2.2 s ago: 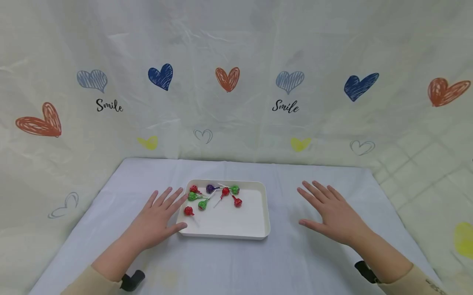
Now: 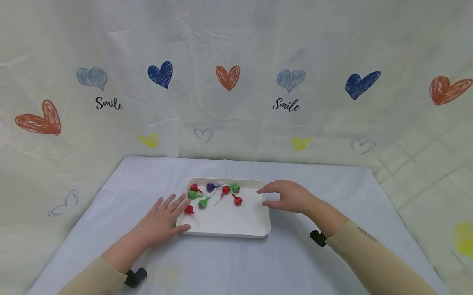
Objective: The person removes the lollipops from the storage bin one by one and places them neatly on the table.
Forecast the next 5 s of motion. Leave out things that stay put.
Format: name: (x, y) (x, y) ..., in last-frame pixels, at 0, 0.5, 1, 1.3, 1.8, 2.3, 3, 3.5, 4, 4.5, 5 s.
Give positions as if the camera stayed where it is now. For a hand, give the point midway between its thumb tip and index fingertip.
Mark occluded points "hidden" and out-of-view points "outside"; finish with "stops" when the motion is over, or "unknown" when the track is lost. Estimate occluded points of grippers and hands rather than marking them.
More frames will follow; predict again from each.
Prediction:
red lollipop: (237, 200) (237, 200) (237, 200) (237, 200) (238, 200) (239, 200) (236, 208) (237, 209) (238, 209) (237, 199) (259, 192)
right hand: (267, 201) (258, 198) (250, 200) (246, 201) (243, 201) (244, 203) (239, 210) (240, 213) (241, 213) (242, 204) (265, 196)

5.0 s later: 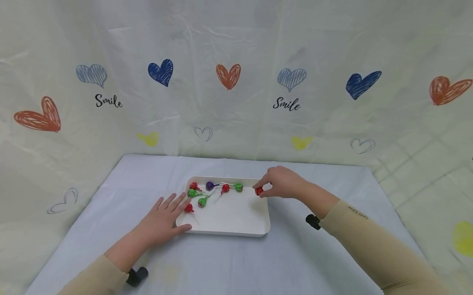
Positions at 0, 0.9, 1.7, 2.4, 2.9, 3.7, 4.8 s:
red lollipop: (259, 191) (283, 206) (286, 208) (284, 208) (283, 207) (279, 205) (280, 206)
right hand: (264, 195) (288, 210) (290, 204) (289, 209) (288, 210) (284, 207) (278, 194)

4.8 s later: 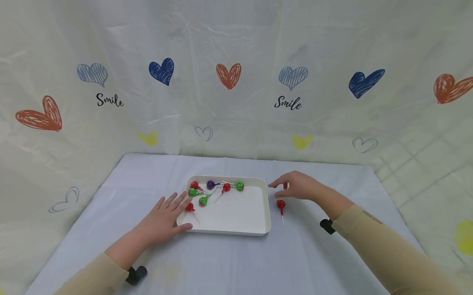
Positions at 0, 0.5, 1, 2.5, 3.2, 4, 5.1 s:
green lollipop: (239, 186) (239, 186) (239, 186) (246, 192) (247, 199) stops
right hand: (279, 193) (257, 187) (250, 188) (253, 196) (254, 201) (255, 198) (253, 202)

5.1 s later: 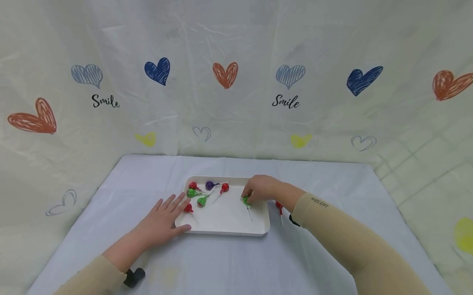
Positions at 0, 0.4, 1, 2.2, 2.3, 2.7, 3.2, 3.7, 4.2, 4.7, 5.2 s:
green lollipop: (245, 201) (246, 196) (254, 189) (290, 203) (290, 204) (289, 205) (289, 204) (289, 204) (289, 204) (289, 204) hidden
right hand: (251, 202) (251, 196) (260, 189) (296, 203) (296, 204) (294, 205) (295, 201) (290, 195) (270, 188) (246, 184) (237, 188)

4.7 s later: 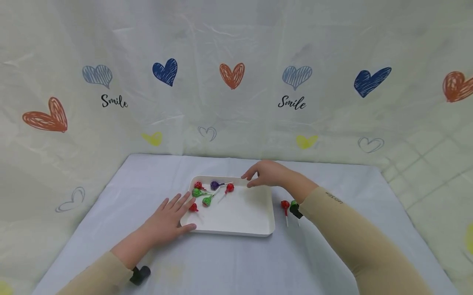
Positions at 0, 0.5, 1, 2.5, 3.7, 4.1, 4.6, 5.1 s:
red lollipop: (230, 188) (230, 188) (229, 188) (236, 200) (235, 201) (236, 197) (246, 188) (269, 187)
right hand: (251, 185) (242, 188) (236, 189) (241, 196) (240, 202) (241, 197) (250, 189) (274, 188)

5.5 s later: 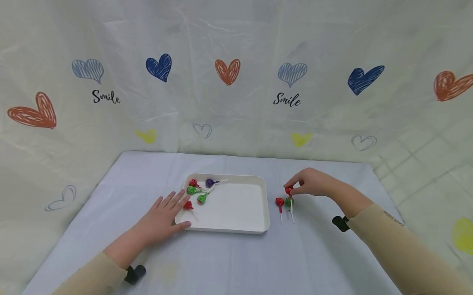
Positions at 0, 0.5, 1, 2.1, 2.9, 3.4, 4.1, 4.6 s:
red lollipop: (289, 192) (302, 199) stops
right hand: (294, 192) (306, 200) (305, 203) (302, 195) (268, 184) (238, 185) (214, 194) (207, 203)

